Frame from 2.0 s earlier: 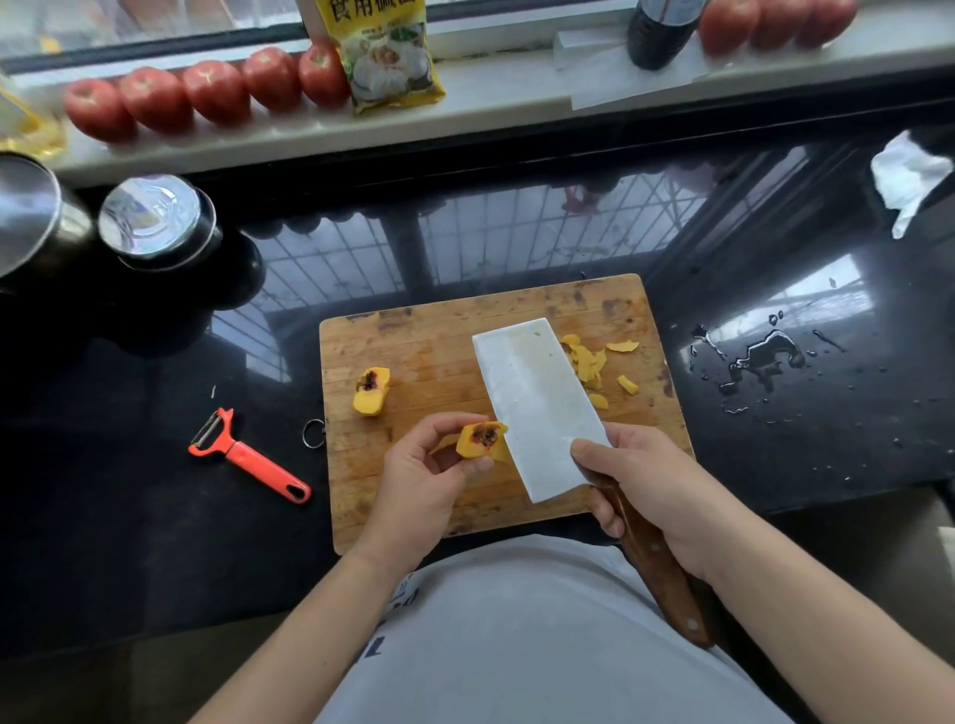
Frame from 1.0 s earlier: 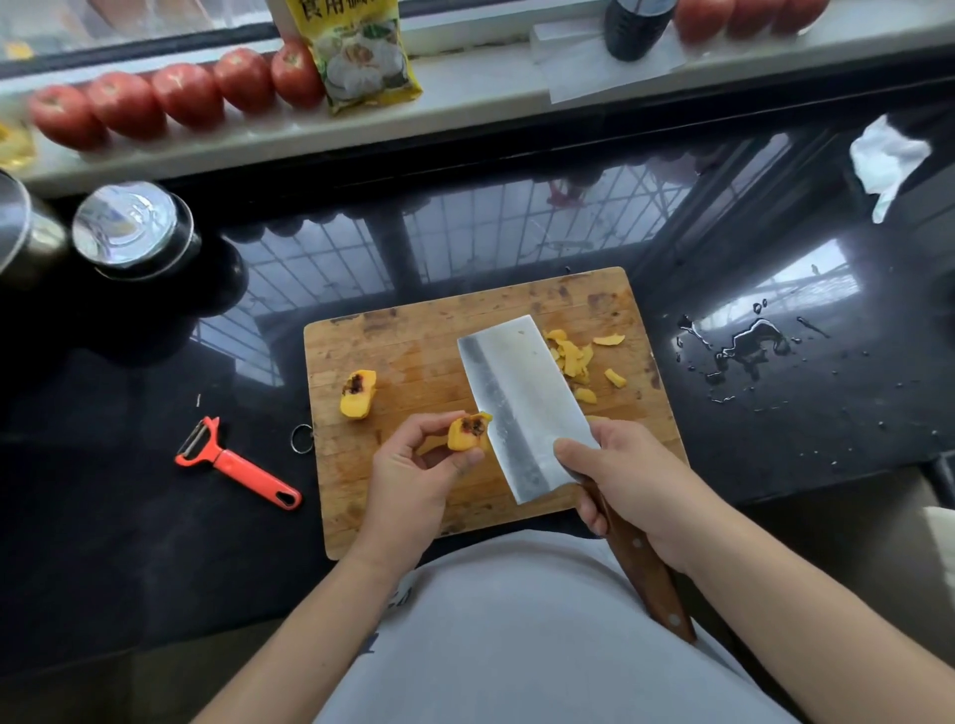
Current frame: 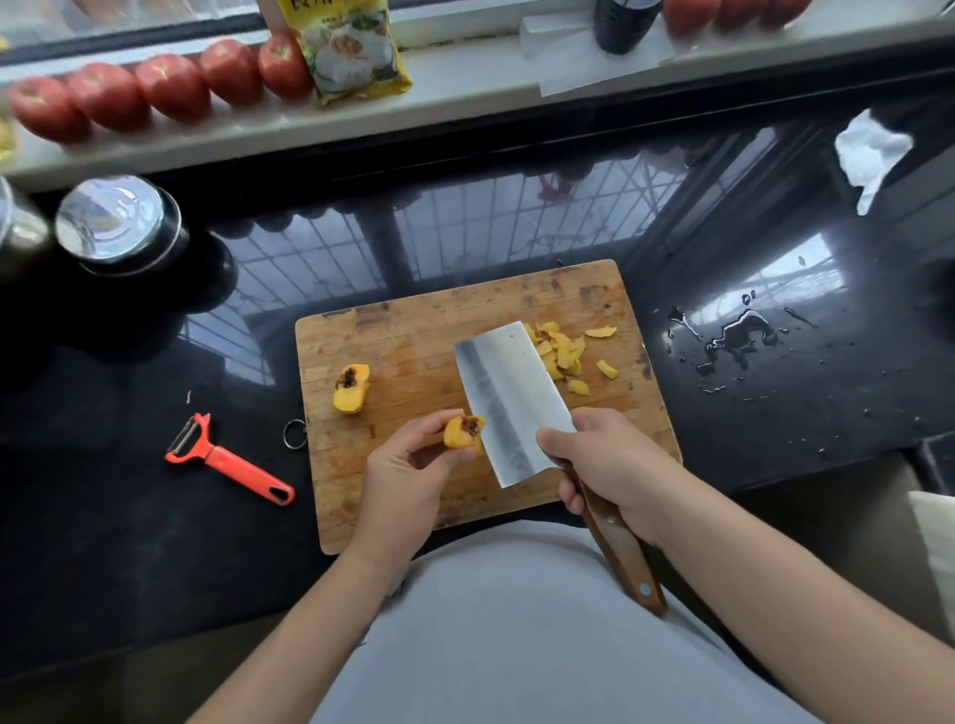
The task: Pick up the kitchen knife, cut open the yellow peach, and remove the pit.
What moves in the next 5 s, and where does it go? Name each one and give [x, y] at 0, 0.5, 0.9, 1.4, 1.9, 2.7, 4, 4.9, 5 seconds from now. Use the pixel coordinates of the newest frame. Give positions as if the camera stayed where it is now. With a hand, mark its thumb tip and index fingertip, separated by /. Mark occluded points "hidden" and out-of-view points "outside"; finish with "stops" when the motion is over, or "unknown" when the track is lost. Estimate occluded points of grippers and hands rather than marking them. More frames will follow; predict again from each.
cleaver with wooden handle: [531, 431] [550, 432] [543, 390] [523, 397] [519, 392] [521, 406] [520, 395] [533, 388] [533, 383]
peeled yellow peach piece: [463, 431] [435, 419] [438, 446] [451, 447] [451, 451] [466, 452] [462, 438] [470, 407] [470, 401]
left hand: [473, 450]/[465, 413] [428, 421]/[428, 395] [439, 415]/[492, 415] [451, 426]/[473, 455] [454, 430]/[467, 461] [467, 438]/[491, 457] [467, 424]/[482, 449] [449, 397]/[481, 412] [447, 390]/[484, 400]
right hand: [542, 431]/[537, 441] [564, 431]/[553, 437] [570, 392]/[549, 398] [544, 399]/[528, 405] [541, 398]/[527, 401] [542, 401]/[521, 405] [538, 391]/[519, 402] [534, 384]/[521, 393] [536, 378]/[523, 387]

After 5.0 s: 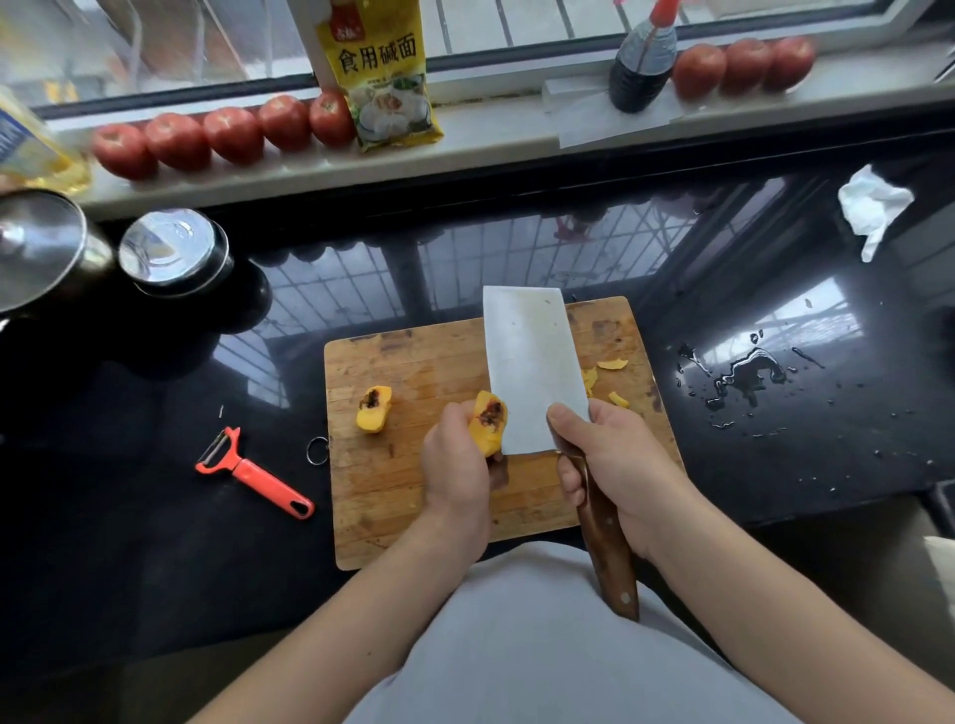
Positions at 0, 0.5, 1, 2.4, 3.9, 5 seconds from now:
cleaver with wooden handle: [548, 408] [561, 393] [570, 387] [571, 380] [542, 485] [525, 496]
peeled yellow peach piece: [488, 422] [496, 437] [502, 422] [505, 423] [438, 470] [438, 472]
left hand: [466, 411]/[502, 421] [480, 422]/[505, 442] [486, 403]/[531, 418] [539, 433]/[507, 360] [423, 456]/[427, 455] [425, 464]/[421, 453]
right hand: [551, 403]/[538, 411] [561, 387]/[547, 392] [575, 383]/[562, 390] [572, 379]/[556, 379] [577, 516]/[588, 529] [595, 540]/[580, 525]

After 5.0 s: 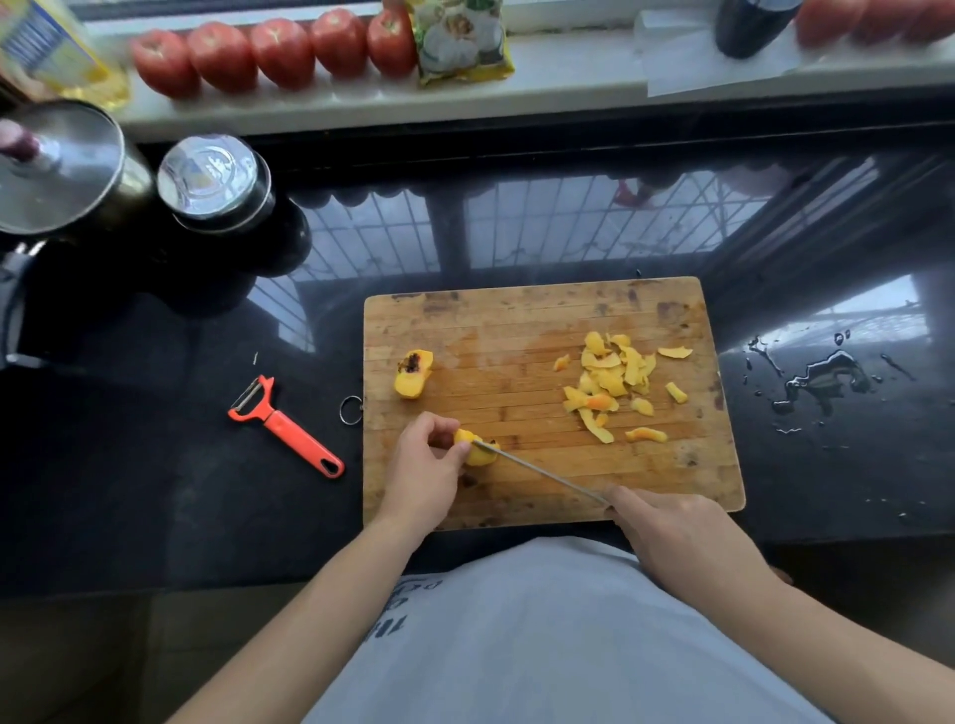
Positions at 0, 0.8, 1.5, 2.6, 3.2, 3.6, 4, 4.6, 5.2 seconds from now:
cleaver with wooden handle: [567, 484] [555, 490] [550, 486] [571, 478] [554, 475] [537, 467] [522, 458] [579, 486] [580, 463]
peeled yellow peach piece: [476, 448] [478, 445] [480, 446] [479, 447] [478, 446] [479, 446] [480, 445] [494, 457] [498, 455]
left hand: [462, 438]/[460, 426] [467, 437]/[465, 432] [466, 435]/[465, 432] [468, 434]/[466, 433] [474, 434]/[466, 434] [473, 434]/[465, 437] [471, 430]/[467, 434] [489, 446]/[482, 440] [490, 448]/[482, 441]
right hand: [638, 540]/[625, 523] [643, 563]/[621, 524] [620, 554]/[617, 532] [629, 497]/[608, 489] [619, 510]/[604, 499] [595, 496]/[587, 500] [578, 480]/[566, 487] [636, 515]/[621, 500] [611, 488]/[619, 485]

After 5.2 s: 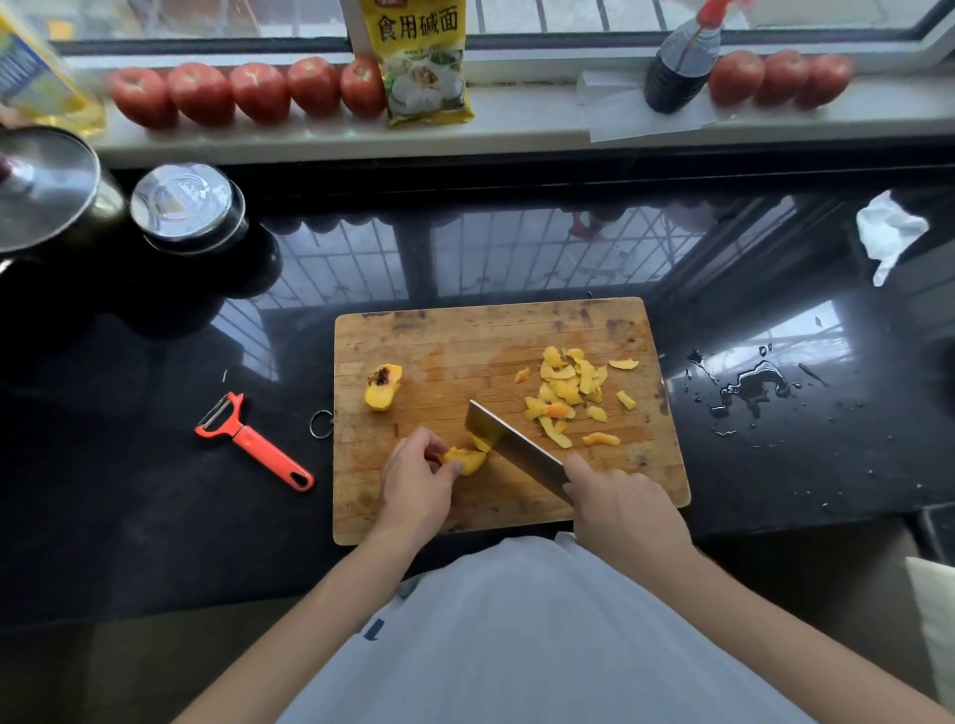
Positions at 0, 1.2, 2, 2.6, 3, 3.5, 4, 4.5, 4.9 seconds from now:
cleaver with wooden handle: [540, 464] [571, 460] [643, 438] [586, 471] [601, 463] [574, 436] [556, 433] [550, 417] [544, 418]
peeled yellow peach piece: [464, 460] [421, 461] [387, 458] stops
peeled yellow peach piece: [382, 387] [382, 387] [382, 387] [382, 387] [382, 387] [388, 384] [485, 427] stops
peach core chunk with dark pit: [482, 443] hidden [528, 399] [486, 441] [536, 404] hidden hidden hidden hidden
left hand: [457, 456]/[450, 449] [432, 465]/[419, 442] [527, 407]/[532, 377] [460, 466]/[459, 454] [519, 419]/[512, 381] [408, 405]/[385, 354] [488, 428]/[481, 400] [473, 415]/[468, 402] [479, 420]/[472, 406]
right hand: [569, 486]/[575, 483] [593, 485]/[605, 494] [654, 460]/[654, 473] [608, 497]/[620, 510] [624, 491]/[634, 505] [589, 463]/[601, 472] [576, 456]/[586, 473] [562, 419]/[551, 410] [557, 418]/[549, 409]

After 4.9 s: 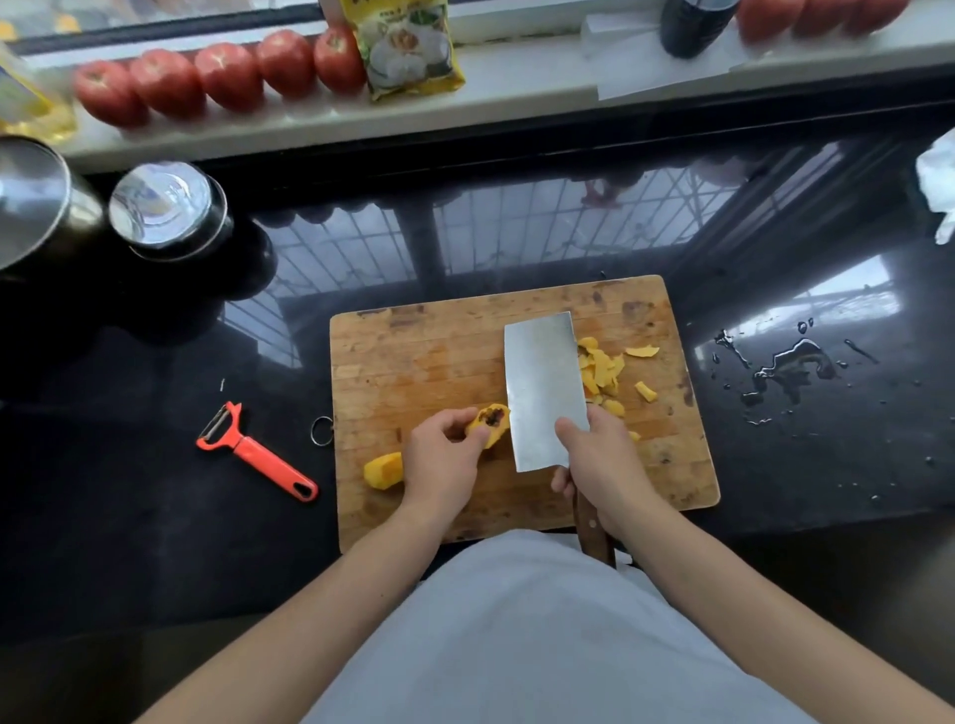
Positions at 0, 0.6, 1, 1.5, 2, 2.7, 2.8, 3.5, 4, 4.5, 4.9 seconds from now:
cleaver with wooden handle: [554, 417] [542, 411] [536, 380] [526, 360] [535, 365] [552, 389] [551, 390] [542, 390] [531, 384] [533, 390] [583, 385]
left hand: [484, 421]/[476, 406] [487, 422]/[477, 407] [489, 423]/[483, 411] [500, 427]/[487, 418] [491, 422]/[486, 410] [462, 413]/[471, 392] [457, 415]/[468, 393] [459, 412]/[469, 395] [463, 412]/[469, 394] [455, 400]/[460, 393] [500, 435]/[492, 383]
right hand: [567, 417]/[559, 406] [560, 414]/[553, 418] [549, 385]/[541, 398] [534, 378]/[533, 393] [545, 374]/[538, 390] [563, 392]/[552, 388] [563, 393]/[553, 387] [553, 395]/[542, 388] [541, 393]/[532, 388] [546, 400]/[536, 399] [593, 395]/[583, 400]

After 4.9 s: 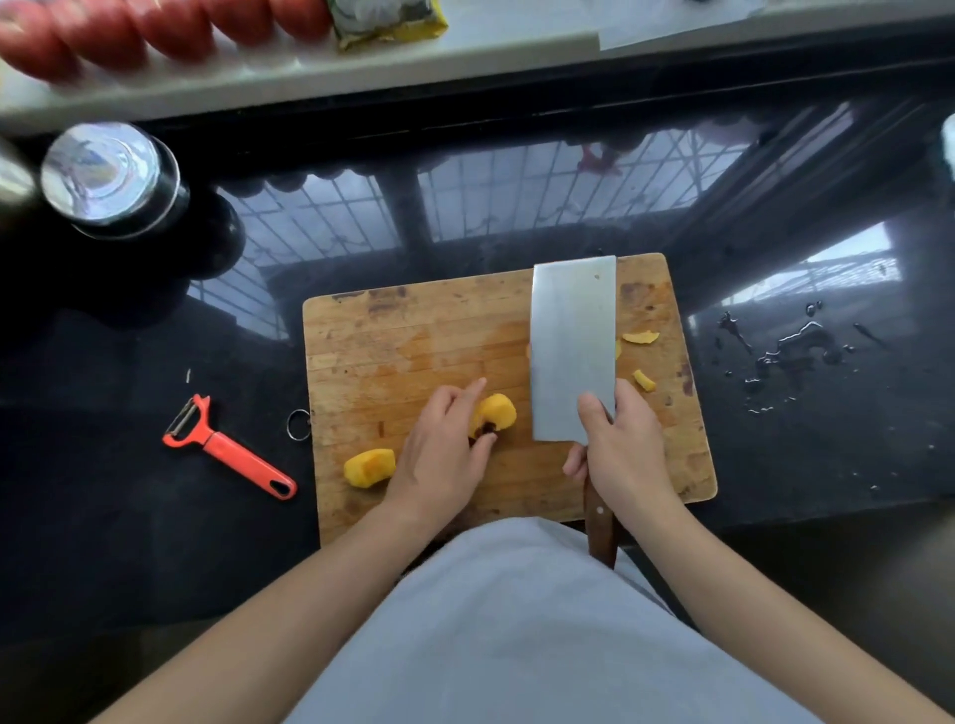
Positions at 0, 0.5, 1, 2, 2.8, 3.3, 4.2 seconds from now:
cleaver with wooden handle: [577, 379] [551, 364] [546, 357] [546, 349] [530, 344] [533, 347] [522, 342]
left hand: [489, 429]/[479, 374] [479, 411]/[473, 385] [485, 407]/[466, 379] [484, 413]/[471, 386] [487, 419]/[474, 394] [478, 428]/[480, 406] [480, 429]/[479, 414]
right hand: [589, 390]/[577, 394] [561, 379]/[552, 390] [554, 370]/[546, 384] [555, 359]/[545, 372] [532, 360]/[528, 376] [533, 368]/[533, 384] [521, 371]/[524, 386]

